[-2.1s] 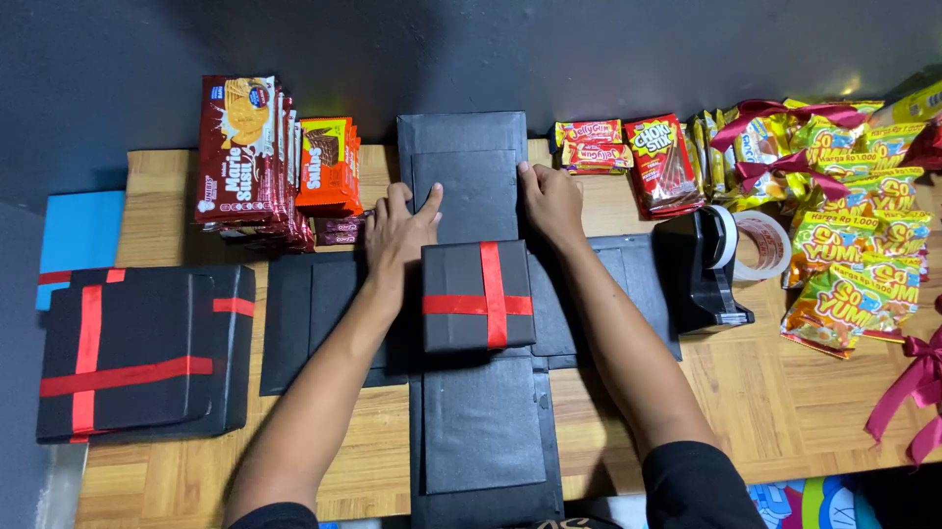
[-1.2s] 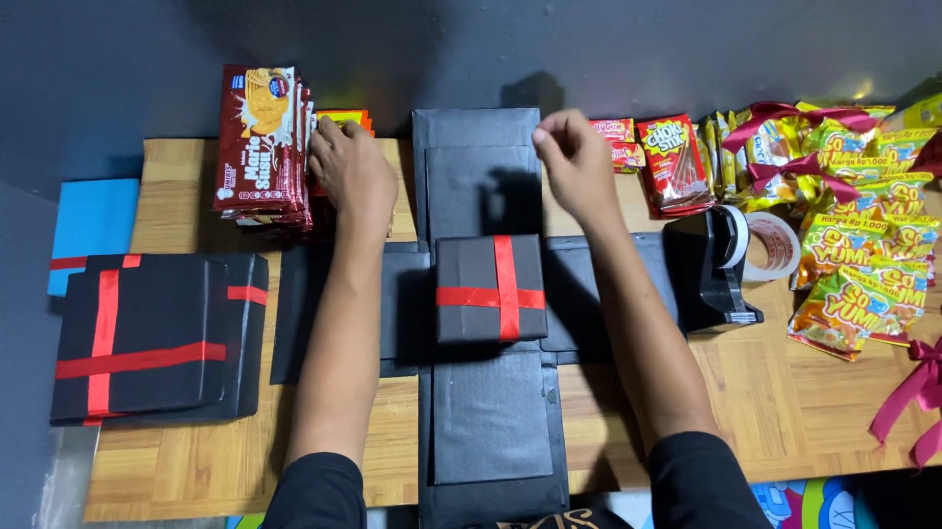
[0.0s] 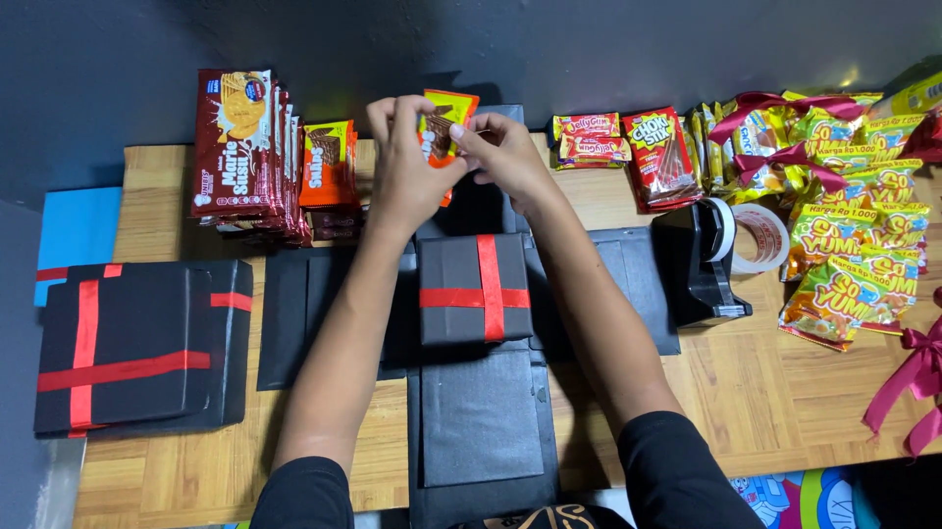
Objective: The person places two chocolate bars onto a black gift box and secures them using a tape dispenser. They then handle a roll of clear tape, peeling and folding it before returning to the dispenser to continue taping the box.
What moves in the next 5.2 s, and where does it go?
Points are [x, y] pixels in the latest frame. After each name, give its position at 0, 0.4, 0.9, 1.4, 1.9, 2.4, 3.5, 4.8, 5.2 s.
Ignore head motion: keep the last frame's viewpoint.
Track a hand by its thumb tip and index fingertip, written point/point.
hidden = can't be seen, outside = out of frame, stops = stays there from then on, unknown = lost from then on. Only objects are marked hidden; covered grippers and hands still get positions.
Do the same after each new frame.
orange and yellow chocolate bar: [445, 137] [479, 183] stops
orange and yellow chocolate bar: [327, 163] [327, 163] [327, 159] [329, 158] [334, 152] [406, 155] [442, 185] stops
left hand: [464, 158]/[432, 112] [396, 128]/[369, 111] [357, 163]/[328, 138] [350, 167]/[329, 130] [357, 159]/[332, 128] [420, 167]/[401, 132] [460, 210]/[455, 177] [445, 230]/[446, 216] [442, 225]/[477, 218]
right hand: [453, 126]/[462, 135] [498, 174]/[500, 171] [495, 179]/[499, 142] stops

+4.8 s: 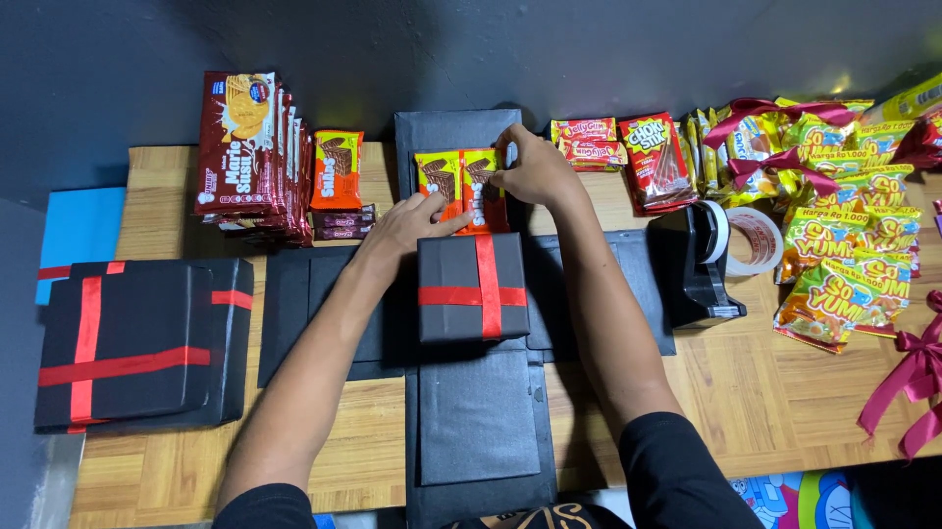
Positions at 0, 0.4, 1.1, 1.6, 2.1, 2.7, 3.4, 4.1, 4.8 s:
left hand: [445, 233]/[446, 220] [442, 228]/[477, 221] [436, 223]/[471, 222] [442, 228]/[473, 222] [443, 227]/[473, 220] [443, 230]/[480, 225] [446, 232]/[482, 220] [458, 233]/[479, 219] [443, 233]/[464, 221]
right hand: [493, 180]/[498, 151] [492, 181]/[499, 152] [497, 182]/[500, 151] [498, 181]/[502, 145] [544, 149]/[542, 124] [736, 280]/[746, 271] [728, 295]/[729, 289] [742, 310]/[761, 290] [733, 325]/[735, 319]

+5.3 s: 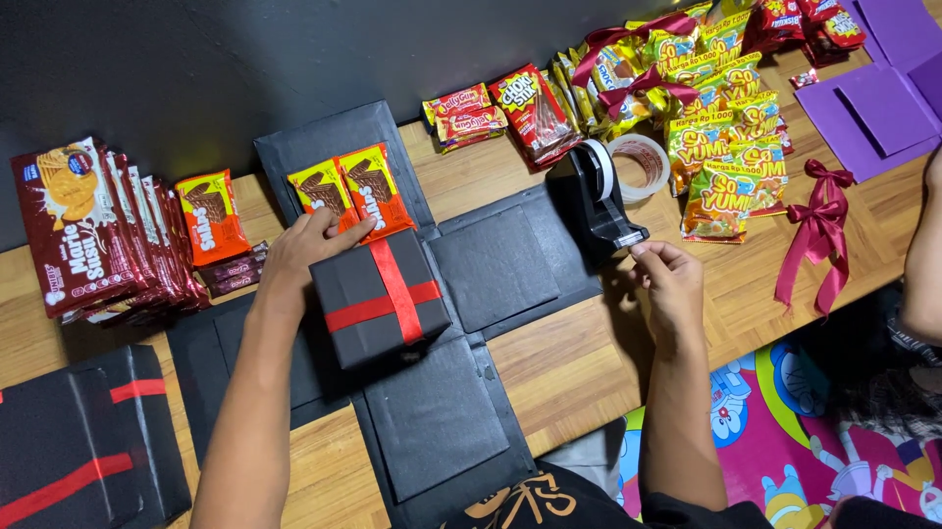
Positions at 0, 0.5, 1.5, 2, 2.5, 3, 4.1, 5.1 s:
left hand: [355, 246]/[370, 226] [345, 247]/[360, 229] [348, 249]/[353, 228] [357, 252]/[340, 219] [346, 257]/[349, 236] [346, 252]/[343, 240] [349, 255]/[352, 232] [348, 253]/[352, 237]
right hand: [633, 249]/[630, 248] [632, 246]/[630, 247] [431, 216]/[406, 189] [359, 193]/[333, 167] [359, 203]/[331, 168] [352, 206]/[328, 173] [353, 219]/[341, 196] [357, 207]/[347, 184]

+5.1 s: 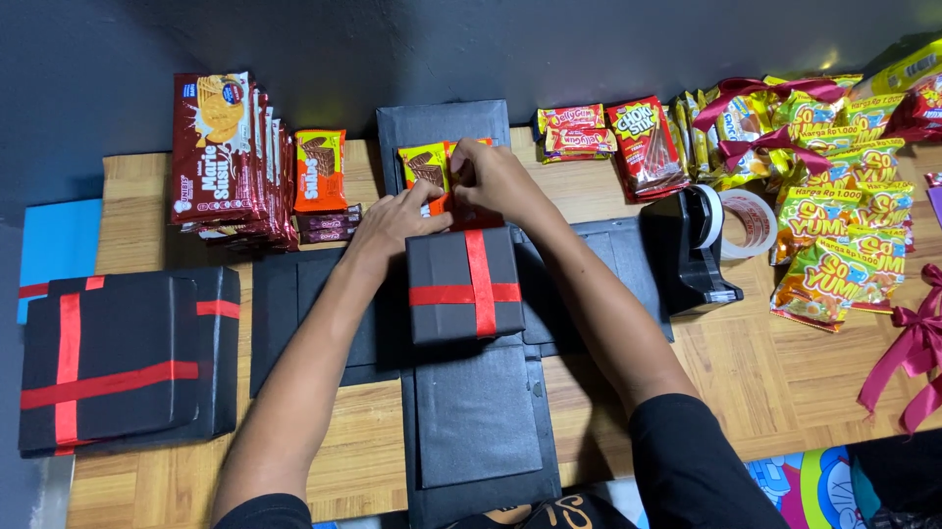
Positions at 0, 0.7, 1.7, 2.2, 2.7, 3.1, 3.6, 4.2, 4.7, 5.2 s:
left hand: [431, 237]/[438, 222] [436, 237]/[435, 222] [434, 237]/[438, 223] [432, 237]/[439, 223] [431, 236]/[439, 223] [447, 227]/[428, 205] [447, 233]/[439, 195] [438, 232]/[443, 221] stops
right hand: [459, 195]/[456, 171] [463, 191]/[461, 160] [463, 184]/[466, 156] [455, 189]/[467, 155] [453, 198]/[465, 156] [452, 194]/[468, 151] [438, 194]/[465, 149] [466, 185]/[469, 154] stops

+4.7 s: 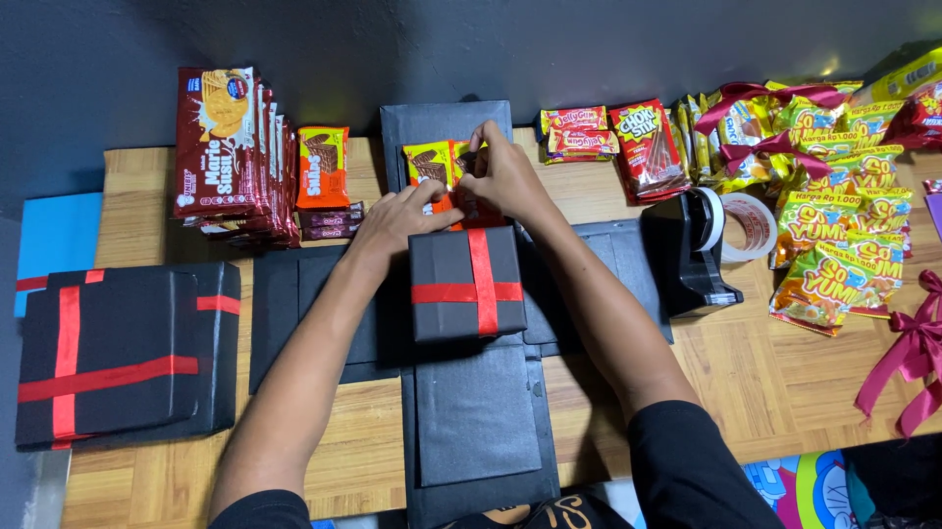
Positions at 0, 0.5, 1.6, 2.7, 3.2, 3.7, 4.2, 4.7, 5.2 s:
left hand: [441, 230]/[443, 219] [438, 228]/[447, 216] [444, 231]/[462, 214] [450, 239]/[469, 214] [453, 234]/[469, 212] [444, 233]/[460, 212] [453, 231]/[468, 210] stops
right hand: [466, 182]/[472, 150] [466, 178]/[469, 152] [494, 158]/[504, 125] [725, 281]/[727, 274] [722, 277]/[725, 268] [735, 302]/[758, 277] [725, 309]/[726, 307] stops

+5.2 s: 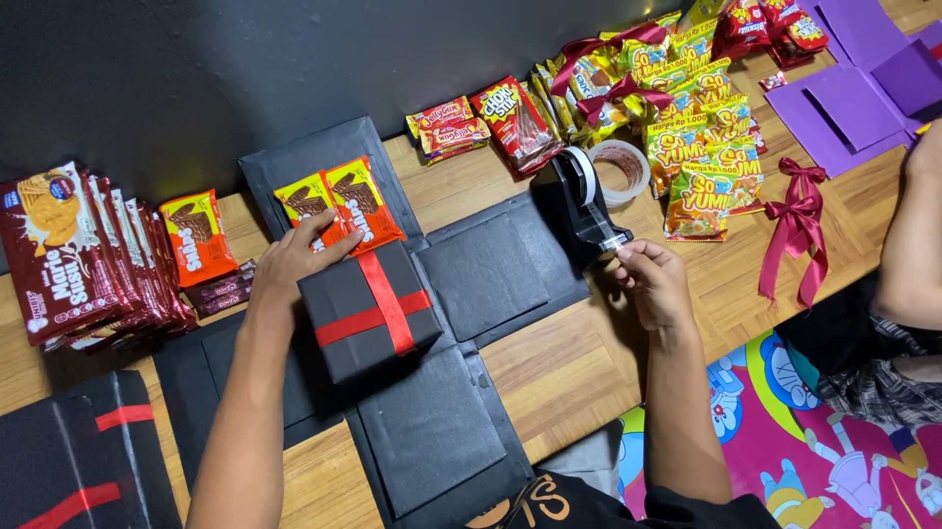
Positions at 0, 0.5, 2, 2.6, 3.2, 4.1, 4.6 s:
piece of clear tape: [614, 244] [614, 244] hidden hidden hidden [366, 164] [376, 166]
right hand: [619, 250]/[619, 251] [622, 251]/[621, 252] [523, 288]/[521, 286] [377, 153]/[353, 130] [384, 170]/[363, 136] [366, 182]/[365, 147] [384, 176]/[373, 158]

